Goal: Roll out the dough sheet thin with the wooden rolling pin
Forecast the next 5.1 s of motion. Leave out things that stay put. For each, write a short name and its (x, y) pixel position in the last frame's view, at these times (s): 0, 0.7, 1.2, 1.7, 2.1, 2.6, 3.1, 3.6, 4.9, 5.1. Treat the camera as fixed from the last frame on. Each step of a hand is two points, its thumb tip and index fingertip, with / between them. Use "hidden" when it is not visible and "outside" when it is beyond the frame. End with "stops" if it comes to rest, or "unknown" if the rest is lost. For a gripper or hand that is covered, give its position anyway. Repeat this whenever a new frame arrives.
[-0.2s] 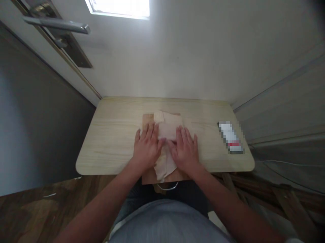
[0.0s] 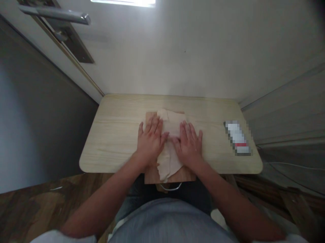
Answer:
wooden rolling pin: (170, 136) (170, 142) (168, 133) (168, 132) (168, 133) (169, 140) (166, 133) (174, 133) (167, 163) (165, 174)
pale dough sheet: (171, 143) (171, 143) (171, 143) (171, 143) (171, 143) (171, 143) (171, 143) (173, 145) (174, 150) (174, 150)
left hand: (167, 134)/(164, 120) (166, 141)/(163, 126) (164, 129)/(162, 116) (165, 128)/(162, 115) (164, 129)/(162, 116) (164, 138)/(161, 124) (163, 136)/(161, 122) (163, 182)/(162, 169) (160, 153)/(161, 139) (156, 164)/(158, 148)
right hand: (174, 138)/(181, 125) (175, 146)/(180, 131) (173, 130)/(177, 119) (172, 131)/(177, 119) (172, 131)/(176, 119) (172, 142)/(176, 129) (169, 138)/(173, 126) (179, 144)/(180, 137) (170, 171)/(178, 154) (167, 189)/(174, 168)

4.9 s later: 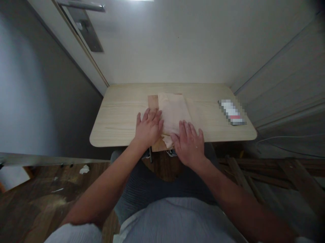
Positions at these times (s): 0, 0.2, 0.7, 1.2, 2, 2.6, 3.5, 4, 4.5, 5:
wooden rolling pin: (170, 132) (169, 138) (176, 125) (169, 140) (173, 137) (180, 124) (178, 124) (175, 114) (179, 125) (179, 135)
left hand: (163, 122)/(163, 112) (161, 131)/(161, 118) (169, 112)/(171, 101) (159, 130)/(161, 118) (168, 123)/(170, 113) (174, 108)/(173, 98) (170, 114)/(167, 105) (166, 94)/(165, 91) (174, 115)/(172, 106) (172, 139)/(171, 125)
right hand: (174, 136)/(179, 123) (172, 150)/(177, 133) (183, 125)/(187, 116) (171, 162)/(176, 142) (174, 151)/(180, 136) (188, 118)/(191, 109) (189, 114)/(192, 109) (183, 94)/(187, 95) (186, 120)/(190, 111) (188, 142)/(189, 136)

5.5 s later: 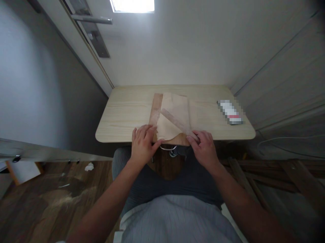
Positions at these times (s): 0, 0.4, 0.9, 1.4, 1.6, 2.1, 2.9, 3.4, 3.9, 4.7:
wooden rolling pin: (180, 126) (177, 124) (179, 123) (172, 130) (159, 132) (158, 135) (161, 124) (159, 131) (162, 116) (173, 109)
left hand: (162, 140)/(157, 128) (159, 139)/(155, 132) (160, 132)/(158, 130) (153, 137)/(152, 133) (138, 132)/(138, 127) (148, 127)/(146, 120) (149, 116)/(150, 108) (148, 126)/(148, 117) (153, 103)/(151, 101) (164, 95)/(165, 93)
right hand: (189, 137)/(190, 133) (185, 134)/(188, 131) (186, 135)/(188, 132) (183, 139)/(184, 135) (176, 139)/(176, 134) (170, 142)/(170, 136) (171, 120)/(171, 113) (168, 134)/(170, 123) (167, 110)/(171, 104) (179, 120)/(179, 116)

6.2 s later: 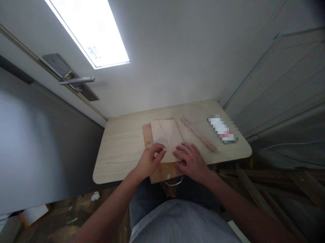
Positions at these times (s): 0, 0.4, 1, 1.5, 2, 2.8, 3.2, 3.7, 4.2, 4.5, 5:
pale dough sheet: (166, 140) (165, 137) (163, 129) (165, 116) (165, 91) (170, 138) (166, 141) stops
left hand: (166, 151)/(166, 153) (160, 131)/(159, 132) (160, 127)/(154, 117) (156, 127)/(156, 128) (154, 101)/(152, 104) (161, 147)/(158, 143) (156, 154)/(155, 148) (152, 166)/(150, 158) (148, 162)/(149, 162) (150, 161)/(149, 160) (152, 162)/(150, 160)
right hand: (176, 164)/(174, 155) (172, 144)/(173, 147) (160, 121)/(162, 123) (160, 98)/(160, 101) (163, 52)/(166, 65) (161, 106)/(162, 105) (163, 109)/(163, 109) (156, 112)/(155, 112) (161, 114)/(162, 111) (167, 121)/(167, 116) (172, 127)/(173, 126)

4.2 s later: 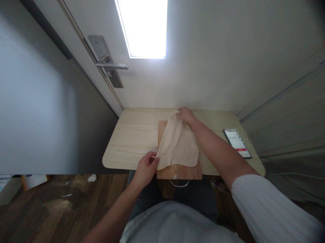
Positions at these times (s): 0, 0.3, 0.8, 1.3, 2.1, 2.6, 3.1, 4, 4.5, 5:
wooden rolling pin: (214, 145) (214, 145) (214, 145) (214, 145) (211, 148) (216, 134) (224, 134) stops
pale dough sheet: (178, 142) (178, 143) (178, 143) (181, 143) (182, 142) stops
left hand: (161, 158)/(160, 158) (163, 157)/(160, 156) (164, 159)/(161, 157) (166, 158)/(162, 156) (168, 141)/(166, 140) (176, 119)/(176, 118) (171, 113)/(170, 113) (171, 114)/(170, 109) (173, 111)/(173, 105) (171, 110)/(172, 109)
right hand: (177, 114)/(178, 111) (182, 123)/(183, 117) (186, 129)/(187, 129) (194, 127)/(197, 125) (207, 143)/(210, 145) (209, 134)/(211, 133) (199, 129)/(200, 130) (201, 143)/(204, 131) (202, 150)/(201, 140) (210, 145)/(210, 140)

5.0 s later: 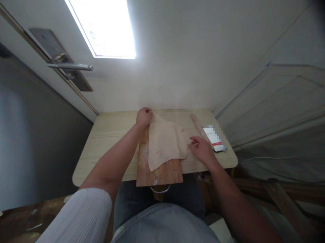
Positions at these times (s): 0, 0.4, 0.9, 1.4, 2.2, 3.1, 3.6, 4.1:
wooden rolling pin: (202, 132) (202, 132) (194, 134) (160, 132) (160, 144) (163, 156) (161, 143) (162, 149)
left hand: (151, 113)/(151, 111) (158, 155)/(161, 145) (150, 155)/(150, 145) (153, 122)/(152, 116) (153, 140)/(150, 132) (154, 153)/(150, 141) (156, 135)/(153, 126) (157, 143)/(153, 133)
right hand: (190, 144)/(190, 138) (200, 131)/(203, 129) (189, 132)/(190, 130) (164, 127)/(167, 122) (168, 142)/(171, 134) (170, 159)/(175, 145) (165, 136)/(168, 126) (166, 146)/(171, 135)

